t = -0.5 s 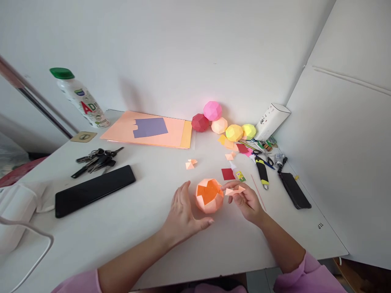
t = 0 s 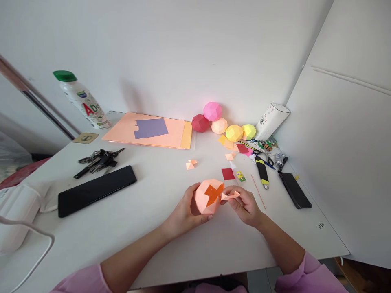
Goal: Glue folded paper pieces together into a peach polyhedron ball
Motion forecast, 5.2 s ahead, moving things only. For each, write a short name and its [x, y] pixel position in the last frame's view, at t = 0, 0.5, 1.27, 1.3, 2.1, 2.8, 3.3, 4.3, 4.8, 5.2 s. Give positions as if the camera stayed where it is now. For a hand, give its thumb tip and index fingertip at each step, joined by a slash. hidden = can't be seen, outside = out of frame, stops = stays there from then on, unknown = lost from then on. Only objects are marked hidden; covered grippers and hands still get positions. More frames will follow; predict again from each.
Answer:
unfinished peach paper polyhedron ball: [209, 197] [208, 199] [207, 203] [207, 203] [207, 204] [206, 202] [206, 202] [207, 206] stops
larger folded peach paper piece: [230, 195] [225, 206] [225, 205] [225, 205] [222, 208] [219, 208] [218, 209] [215, 213] stops
right hand: [230, 199]/[224, 198] [226, 210]/[222, 209] [225, 206]/[228, 205] [225, 207]/[228, 205] [222, 209]/[225, 207] [219, 210]/[220, 208] [220, 207]/[223, 211] [217, 212]/[221, 214] stops

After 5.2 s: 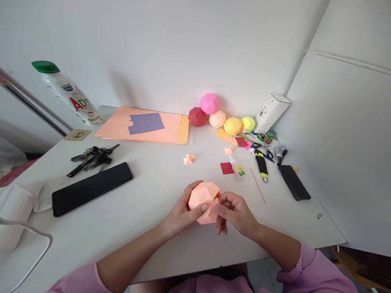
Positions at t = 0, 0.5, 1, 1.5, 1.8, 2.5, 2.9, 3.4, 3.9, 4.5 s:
larger folded peach paper piece: [213, 209] [213, 209] [212, 213] [212, 214] [212, 214] [212, 214] [215, 207] [216, 202] [216, 200] hidden
left hand: [206, 202]/[202, 182] [207, 203]/[203, 184] [208, 202]/[203, 188] [210, 206]/[203, 188] [209, 205]/[204, 188] [206, 204]/[203, 187] [209, 213]/[203, 183] [211, 216]/[208, 187] [211, 213]/[206, 185] [210, 213]/[203, 183]

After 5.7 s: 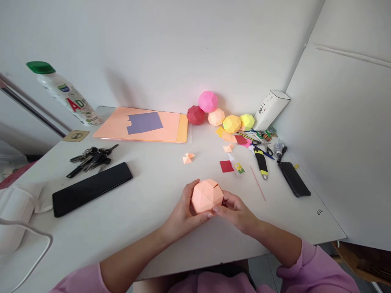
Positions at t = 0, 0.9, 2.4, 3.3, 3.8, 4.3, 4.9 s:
left hand: [210, 211]/[199, 181] [210, 210]/[197, 181] [193, 189]/[207, 184] [197, 188]/[211, 185] [197, 187]/[208, 182] [192, 184]/[199, 177] [186, 178]/[197, 175]
right hand: [214, 207]/[210, 204] [214, 205]/[211, 204] [213, 215]/[213, 216] [215, 208]/[222, 215] [218, 202]/[218, 212] [218, 197]/[221, 207] [222, 170]/[218, 175]

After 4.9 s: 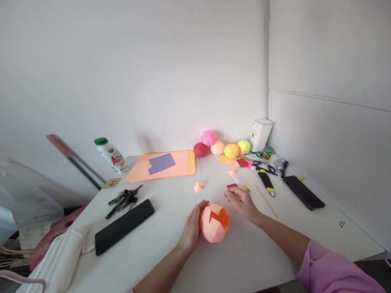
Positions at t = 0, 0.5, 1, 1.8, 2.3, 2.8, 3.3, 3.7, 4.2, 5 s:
unfinished peach paper polyhedron ball: [214, 223] [214, 225] [213, 226] [213, 225] [215, 220] [215, 215] [216, 213] [214, 207] stops
small triangular peach paper piece: [199, 188] [203, 188] [222, 185] [220, 186] [232, 197] [235, 210] [232, 222] [231, 219] [232, 227] [230, 246]
small folded peach paper piece: [233, 173] [233, 173] [226, 172] [221, 182] stops
left hand: [197, 203]/[207, 200] [198, 203]/[208, 202] [198, 202]/[208, 204] [194, 200]/[206, 200] [212, 243]/[205, 198] [211, 236]/[206, 198] [211, 229]/[207, 196] [209, 224]/[203, 194] [206, 224]/[211, 224] [234, 246]/[230, 252]
right hand: [227, 191]/[224, 197] [203, 191]/[200, 193] [223, 173]/[224, 170] [221, 190]/[224, 194] [231, 200]/[236, 203] [236, 213]/[240, 216] [232, 224]/[234, 224] [231, 222]/[234, 222] [234, 228]/[237, 229] [240, 192]/[241, 187]

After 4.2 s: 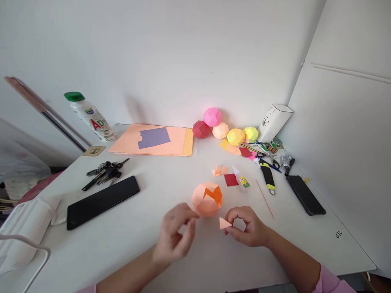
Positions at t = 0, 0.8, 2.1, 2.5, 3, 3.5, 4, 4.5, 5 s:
small triangular peach paper piece: [225, 224] [218, 244] [219, 246] [220, 250] [217, 251] [213, 247] [211, 248] [209, 248] [209, 251]
small glue bottle with yellow-green label: [243, 181] [244, 184] [249, 217] [247, 213] [250, 217] [253, 226] [255, 233] [256, 247] [252, 244]
left hand: [195, 220]/[201, 221] [224, 252]/[219, 253] [220, 247]/[220, 252] [219, 249]/[218, 256] [216, 241]/[213, 253] [212, 236]/[207, 249] [212, 239]/[205, 249] stops
right hand: [228, 229]/[231, 231] [240, 187]/[242, 182] [257, 225]/[243, 210] [252, 215]/[240, 207] [247, 221]/[244, 210] [247, 239]/[249, 221] [247, 249]/[251, 233] [248, 258]/[253, 260] [253, 254]/[254, 273]

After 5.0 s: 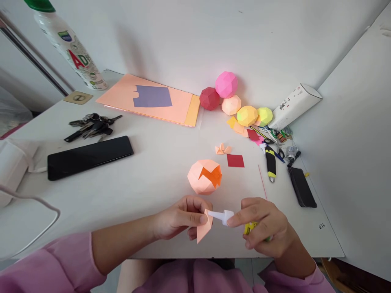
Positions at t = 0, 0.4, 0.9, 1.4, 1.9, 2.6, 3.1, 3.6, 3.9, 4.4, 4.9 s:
small triangular peach paper piece: [204, 225] [204, 226] [207, 225] [212, 223] [212, 225] [212, 224] [213, 224] [213, 223] [212, 222] [211, 220] [210, 219]
small glue bottle with yellow-green label: [246, 225] [245, 225] [262, 224] [261, 211] [251, 206] [252, 211] [254, 206] [253, 203] [251, 200] [248, 198] [247, 201]
left hand: [209, 219]/[202, 226] [210, 219]/[201, 228] [211, 219]/[206, 228] [216, 221]/[214, 228] [216, 220]/[212, 229] [219, 218]/[211, 227] [218, 219]/[212, 230] [217, 217]/[212, 229] [215, 216]/[211, 227] [213, 214]/[209, 227] [213, 213]/[208, 224]
right hand: [250, 237]/[251, 255] [249, 237]/[247, 257] [265, 244]/[272, 257] [276, 232]/[255, 200] [262, 217]/[247, 196] [258, 231]/[246, 203] [262, 221]/[249, 198] [261, 208]/[248, 194] [260, 198]/[249, 192] [255, 198]/[246, 190] [252, 208]/[248, 194]

